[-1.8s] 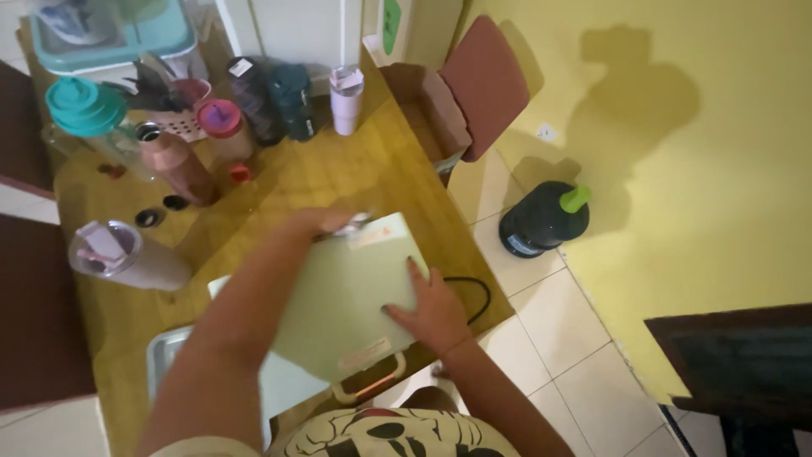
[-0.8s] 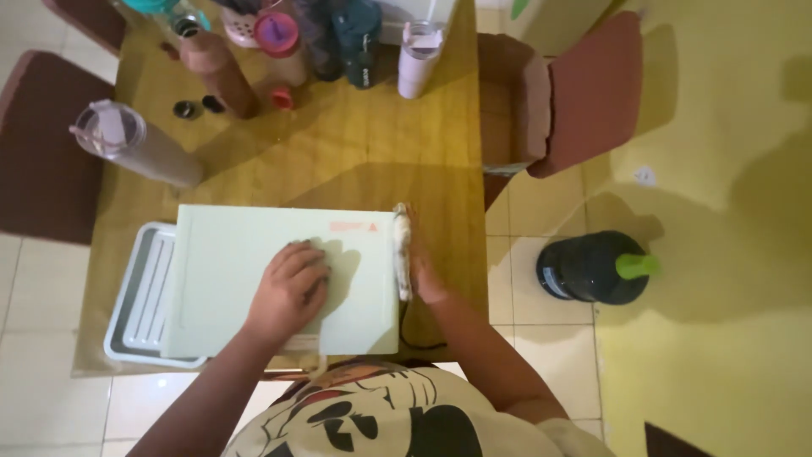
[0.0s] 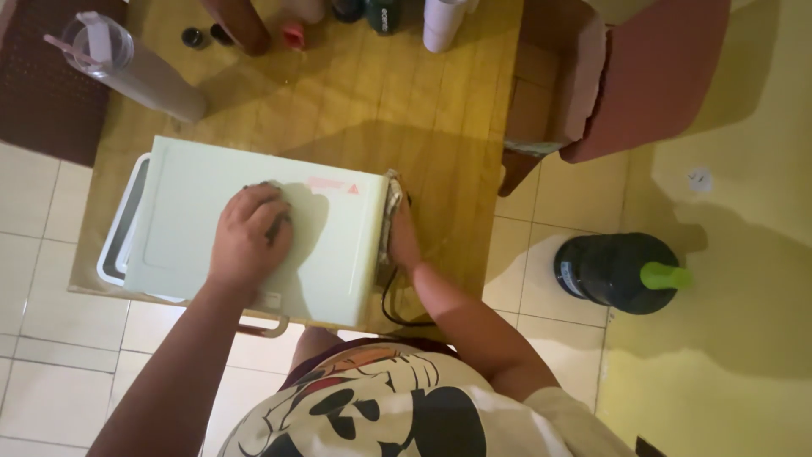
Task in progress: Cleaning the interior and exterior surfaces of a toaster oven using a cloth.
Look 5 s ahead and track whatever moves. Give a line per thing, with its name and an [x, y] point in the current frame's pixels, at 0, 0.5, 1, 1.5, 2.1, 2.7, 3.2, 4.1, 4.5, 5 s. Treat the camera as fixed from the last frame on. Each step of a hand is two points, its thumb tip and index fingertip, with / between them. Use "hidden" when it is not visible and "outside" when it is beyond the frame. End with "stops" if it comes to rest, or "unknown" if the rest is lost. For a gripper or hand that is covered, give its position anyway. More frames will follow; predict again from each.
checkered cloth: [391, 222] [379, 257] [394, 266] [396, 224] [374, 266] [378, 309] [401, 207] [401, 215] [387, 279] [399, 245]
right hand: [391, 202]/[389, 176] [375, 267]/[388, 223] [397, 248]/[385, 229] [392, 219]/[375, 195] [372, 268]/[390, 220] [382, 262]/[368, 243] [404, 208]/[389, 190] [401, 196]/[375, 195] [380, 278]/[383, 250] [399, 227]/[372, 226]

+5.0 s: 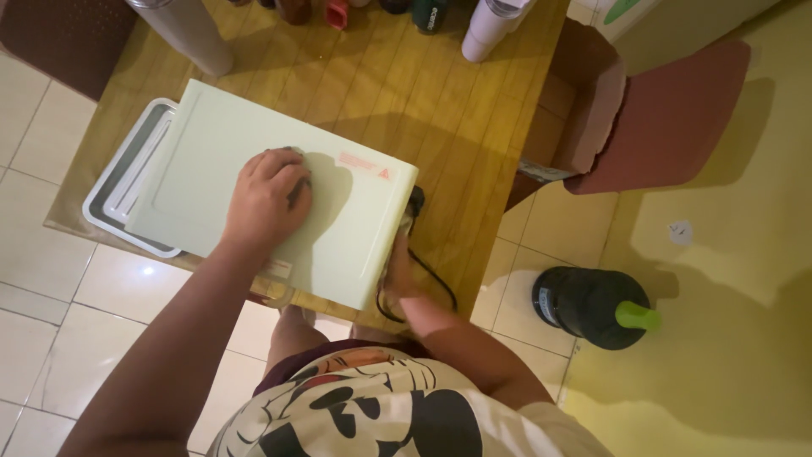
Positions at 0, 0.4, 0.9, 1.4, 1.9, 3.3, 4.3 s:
pale green toaster oven: [273, 196] [273, 196] [273, 196] [273, 196] [273, 196] [244, 209] [280, 183]
checkered cloth: [401, 239] [383, 265] [399, 250] [423, 206] [387, 277] [196, 119] [179, 166]
left hand: [303, 185]/[302, 176] [302, 184]/[301, 176] [301, 184]/[299, 177] [306, 188]/[303, 181] [300, 193]/[298, 183] [201, 102]/[206, 73] [167, 138]/[181, 127]
right hand: [406, 220]/[377, 216] [388, 252]/[399, 220] [402, 242]/[388, 223] [424, 187]/[395, 188] [379, 253]/[386, 224] [278, 283]/[370, 273] [333, 244]/[352, 213]

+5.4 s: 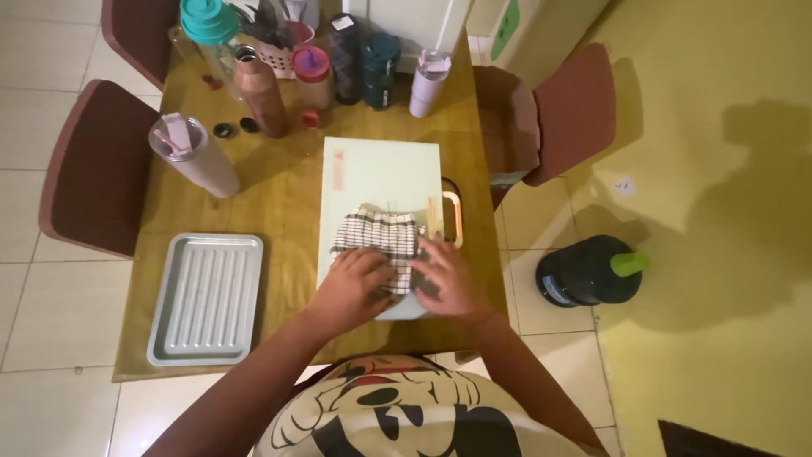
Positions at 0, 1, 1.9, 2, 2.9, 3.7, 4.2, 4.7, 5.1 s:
checkered cloth: [378, 248] [381, 268] [362, 238] [358, 240] [392, 151] [378, 244] [373, 246] [364, 191] [378, 139]
left hand: [387, 292]/[390, 270] [392, 271]/[380, 244] [326, 225]/[323, 208] [336, 227]/[327, 197] [182, 177]/[184, 169] [280, 242]/[287, 241] [297, 235]/[304, 239] [240, 163]/[232, 160] [214, 149]/[185, 116]
right hand: [420, 281]/[416, 252] [409, 254]/[410, 246] [392, 274]/[399, 243] [380, 289]/[381, 253] [605, 158]/[600, 141] [472, 223]/[464, 218] [457, 212]/[450, 209] [507, 156]/[509, 149] [576, 150]/[576, 138]

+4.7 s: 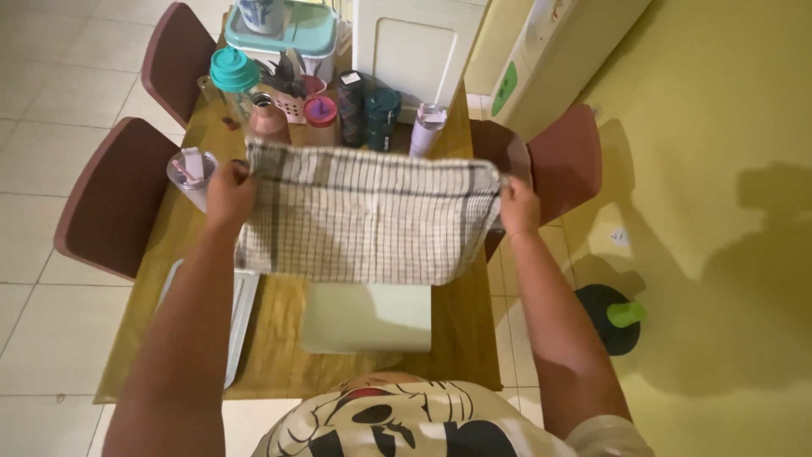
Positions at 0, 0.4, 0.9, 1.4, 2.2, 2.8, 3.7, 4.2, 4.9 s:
checkered cloth: [368, 213] [384, 162] [384, 192] [377, 283] [363, 278] [379, 206] [371, 233] [423, 264] [362, 207]
left hand: [253, 180]/[246, 177] [233, 161]/[210, 130] [194, 161]/[196, 152] [239, 350]/[252, 337] [258, 269]/[261, 260] [160, 172]/[162, 144] [191, 135]/[197, 116] [427, 192]/[440, 177] [346, 145]/[349, 126]
right hand: [504, 186]/[506, 179] [567, 179]/[567, 168] [581, 186]/[579, 175] [505, 317]/[485, 311] [462, 251]/[443, 250] [589, 169]/[592, 162] [550, 182]/[547, 157] [443, 208]/[435, 157] [425, 227]/[434, 178]

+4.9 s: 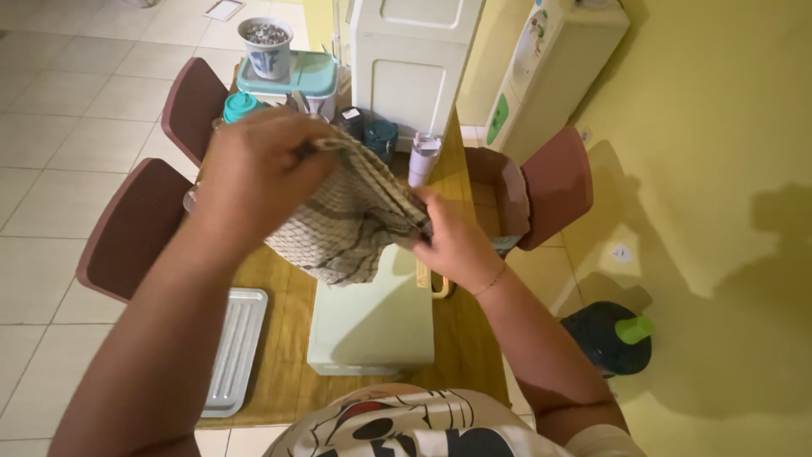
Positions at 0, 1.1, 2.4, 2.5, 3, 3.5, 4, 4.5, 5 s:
checkered cloth: [349, 213] [372, 297] [370, 306] [370, 306] [377, 296] [371, 286] [367, 288] [383, 279] [381, 286]
left hand: [331, 154]/[334, 138] [307, 343]/[318, 337] [313, 374]/[318, 378] [312, 374]/[318, 377] [320, 332]/[333, 319] [305, 270]/[301, 259] [303, 294]/[296, 294] [371, 306]/[362, 277] [339, 296]/[339, 270]
right hand: [409, 235]/[414, 189] [445, 340]/[429, 304] [423, 353]/[414, 317] [406, 354]/[403, 309] [426, 379]/[419, 355] [438, 270]/[449, 244] [389, 296]/[378, 283] [355, 302]/[353, 283] [393, 309]/[386, 285]

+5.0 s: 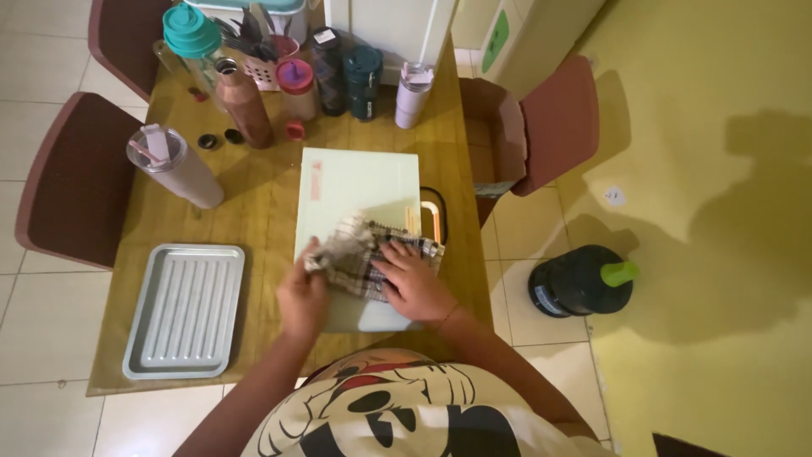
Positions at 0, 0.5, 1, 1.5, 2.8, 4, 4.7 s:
checkered cloth: [370, 259] [376, 263] [365, 261] [393, 250] [402, 224] [375, 254] [343, 212]
left hand: [326, 271]/[324, 243] [354, 293]/[370, 274] [346, 280]/[336, 250] [394, 306]/[407, 286] [394, 254]/[419, 240] [363, 286]/[391, 265] [343, 247]/[362, 217]
right hand: [384, 283]/[375, 258] [383, 269]/[374, 258] [376, 269]/[367, 257] [427, 268]/[432, 230] [419, 315]/[420, 298] [416, 299]/[416, 270] [413, 301]/[421, 267]

